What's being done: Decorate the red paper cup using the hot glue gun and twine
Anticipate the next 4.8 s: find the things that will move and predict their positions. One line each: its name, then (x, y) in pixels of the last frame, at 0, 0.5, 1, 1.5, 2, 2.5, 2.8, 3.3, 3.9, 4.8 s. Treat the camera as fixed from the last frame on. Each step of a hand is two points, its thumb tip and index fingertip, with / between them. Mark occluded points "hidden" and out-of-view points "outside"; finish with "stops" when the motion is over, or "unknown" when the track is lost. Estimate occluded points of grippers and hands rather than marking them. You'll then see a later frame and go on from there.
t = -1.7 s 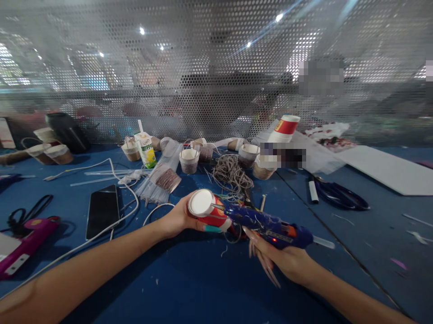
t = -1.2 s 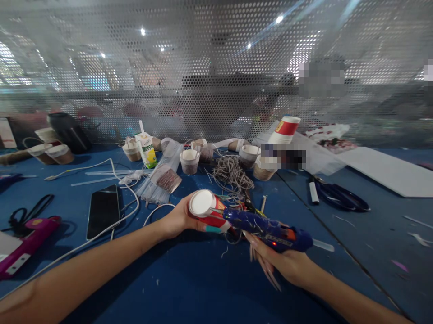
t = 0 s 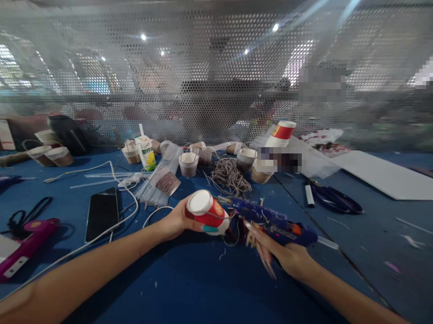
blue hot glue gun: (275, 222) (269, 229) (263, 233) (262, 232) (265, 231) (270, 225) (268, 222) (266, 205) (263, 216) (285, 233)
left hand: (208, 230)/(210, 199) (211, 229)/(211, 198) (211, 230)/(212, 199) (210, 231)/(210, 198) (211, 230)/(212, 199) (209, 229)/(212, 199) (208, 228)/(210, 198) (209, 231)/(211, 200) (204, 219)/(208, 197) (209, 223)/(209, 197)
right hand: (250, 226)/(272, 260) (246, 233)/(248, 237) (242, 233)/(251, 246) (242, 233)/(252, 247) (243, 232)/(252, 246) (247, 225)/(250, 223) (247, 225)/(250, 225) (255, 208)/(261, 212) (267, 224)/(273, 214) (246, 212)/(241, 228)

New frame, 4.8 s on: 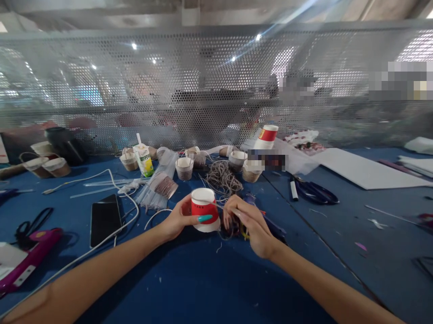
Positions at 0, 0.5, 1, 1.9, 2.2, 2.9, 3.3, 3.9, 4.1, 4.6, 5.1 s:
red paper cup: (204, 209) (206, 211) (203, 212) (203, 213) (204, 213) (205, 215) (206, 215) (207, 217) stops
left hand: (205, 220)/(205, 197) (207, 227)/(205, 201) (201, 232)/(203, 198) (210, 227)/(191, 189) (208, 226)/(193, 191) (208, 230)/(197, 195) (209, 233)/(197, 196) (209, 235)/(200, 196) (209, 235)/(201, 197) (208, 235)/(205, 202) (208, 237)/(207, 202)
right hand: (236, 207)/(233, 222) (218, 217)/(224, 229) (222, 214)/(226, 228) (221, 211)/(224, 221) (219, 210)/(222, 218) (217, 212)/(221, 219) (217, 212)/(222, 219) (217, 212)/(221, 218) (217, 212)/(221, 218) (220, 210)/(224, 220) (221, 215)/(223, 221)

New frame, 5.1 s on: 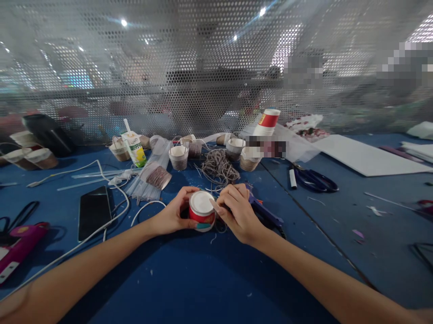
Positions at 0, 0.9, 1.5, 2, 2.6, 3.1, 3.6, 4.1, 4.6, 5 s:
red paper cup: (202, 210) (201, 212) (200, 213) (195, 212) (196, 211) (187, 197) (183, 191) (191, 198) stops
blue hot glue gun: (264, 212) (264, 212) (264, 212) (264, 212) (264, 212) (264, 212) (264, 212) (252, 191) (236, 179) (234, 208)
left hand: (202, 228)/(201, 192) (189, 199)/(204, 195) (192, 193)/(208, 196) (183, 192)/(204, 191) (201, 233)/(197, 187) (194, 209)/(190, 180) (175, 195)/(190, 177) (190, 207)/(197, 184) (187, 202)/(198, 187) (193, 206)/(200, 193)
right hand: (215, 205)/(218, 211) (210, 210)/(217, 211) (211, 214)/(216, 213) (214, 211)/(215, 214) (221, 225)/(214, 222) unknown

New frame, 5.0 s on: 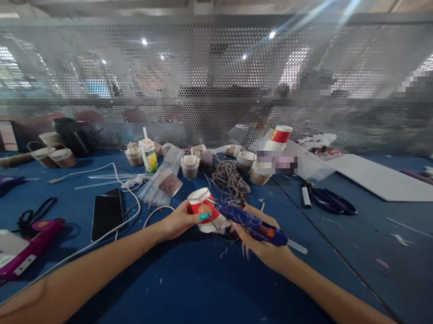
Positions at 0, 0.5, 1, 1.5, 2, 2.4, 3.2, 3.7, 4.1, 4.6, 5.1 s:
red paper cup: (204, 209) (205, 210) (204, 210) (205, 211) (205, 211) (205, 212) (207, 213) (201, 205) (204, 210) (209, 218) (210, 220)
blue hot glue gun: (252, 223) (248, 228) (249, 228) (250, 228) (253, 226) (255, 225) (256, 217) (257, 214) (274, 228) stops
strip of gray mesh ribbon: (221, 224) (221, 224) (221, 224) (221, 224) (221, 224) (221, 224) (221, 224) (221, 224) (226, 222) (230, 222) (232, 221)
left hand: (206, 217)/(211, 204) (211, 221)/(213, 206) (210, 221)/(212, 206) (210, 222)/(212, 206) (209, 224)/(212, 205) (207, 225)/(211, 203) (204, 226)/(210, 196) (206, 214)/(203, 197) (213, 222)/(208, 199) (217, 232)/(213, 208) (215, 232)/(214, 210)
right hand: (234, 221)/(240, 227) (236, 225)/(245, 237) (236, 227)/(248, 237) (239, 227)/(248, 237) (240, 226)/(252, 236) (242, 224)/(250, 235) (244, 216)/(253, 226) (252, 219)/(261, 213) (224, 231)/(224, 217) (238, 226)/(245, 244) (235, 220)/(247, 244)

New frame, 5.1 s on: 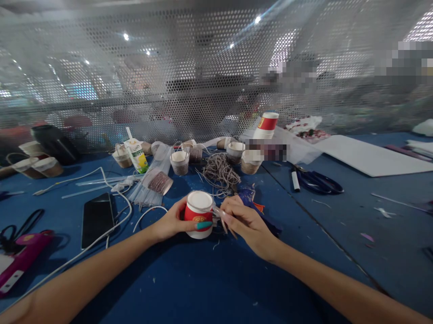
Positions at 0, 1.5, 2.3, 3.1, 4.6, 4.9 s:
red paper cup: (200, 214) (204, 222) (207, 226) (203, 220) (201, 215) (203, 216)
left hand: (204, 226)/(204, 203) (200, 231)/(211, 207) (201, 234)/(213, 210) (195, 222)/(206, 206) (194, 221)/(204, 201) (197, 223)/(207, 202)
right hand: (222, 211)/(236, 234) (223, 208)/(227, 226) (225, 209)/(229, 225) (259, 199)/(254, 193) (243, 229)/(243, 242) (241, 229)/(241, 241)

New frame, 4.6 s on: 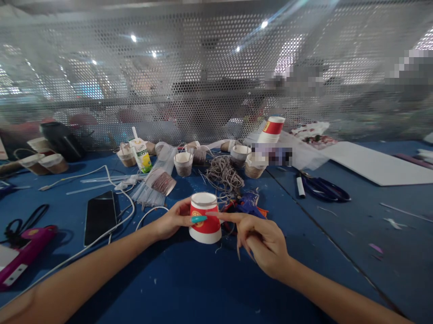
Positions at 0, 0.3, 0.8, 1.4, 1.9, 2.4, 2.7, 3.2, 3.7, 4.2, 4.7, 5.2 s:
red paper cup: (204, 218) (206, 219) (204, 218) (201, 218) (201, 219) (200, 217) (199, 218) (198, 219) (198, 217) (197, 213) (198, 207) (194, 207)
blue hot glue gun: (252, 207) (252, 207) (252, 207) (252, 207) (252, 207) (252, 207) (252, 207) (252, 207) (252, 207) (252, 207) (254, 214) (261, 195)
left hand: (197, 223)/(207, 203) (201, 225)/(210, 205) (200, 235)/(210, 207) (198, 234)/(210, 214) (199, 235)/(210, 212) (199, 234)/(210, 211) (198, 236)/(208, 210) (201, 241)/(210, 214) (204, 238)/(209, 208) (205, 233)/(205, 205) (199, 221)/(202, 199) (199, 223)/(200, 199)
right hand: (248, 234)/(247, 247) (245, 234)/(245, 246) (241, 239)/(238, 248) (245, 238)/(243, 242) (243, 241)/(240, 243) (245, 242)/(243, 244) (238, 241)/(234, 238) (241, 237)/(239, 237) (244, 235)/(241, 249) (244, 231)/(240, 234) (260, 224)/(262, 217) (259, 201)/(261, 204)

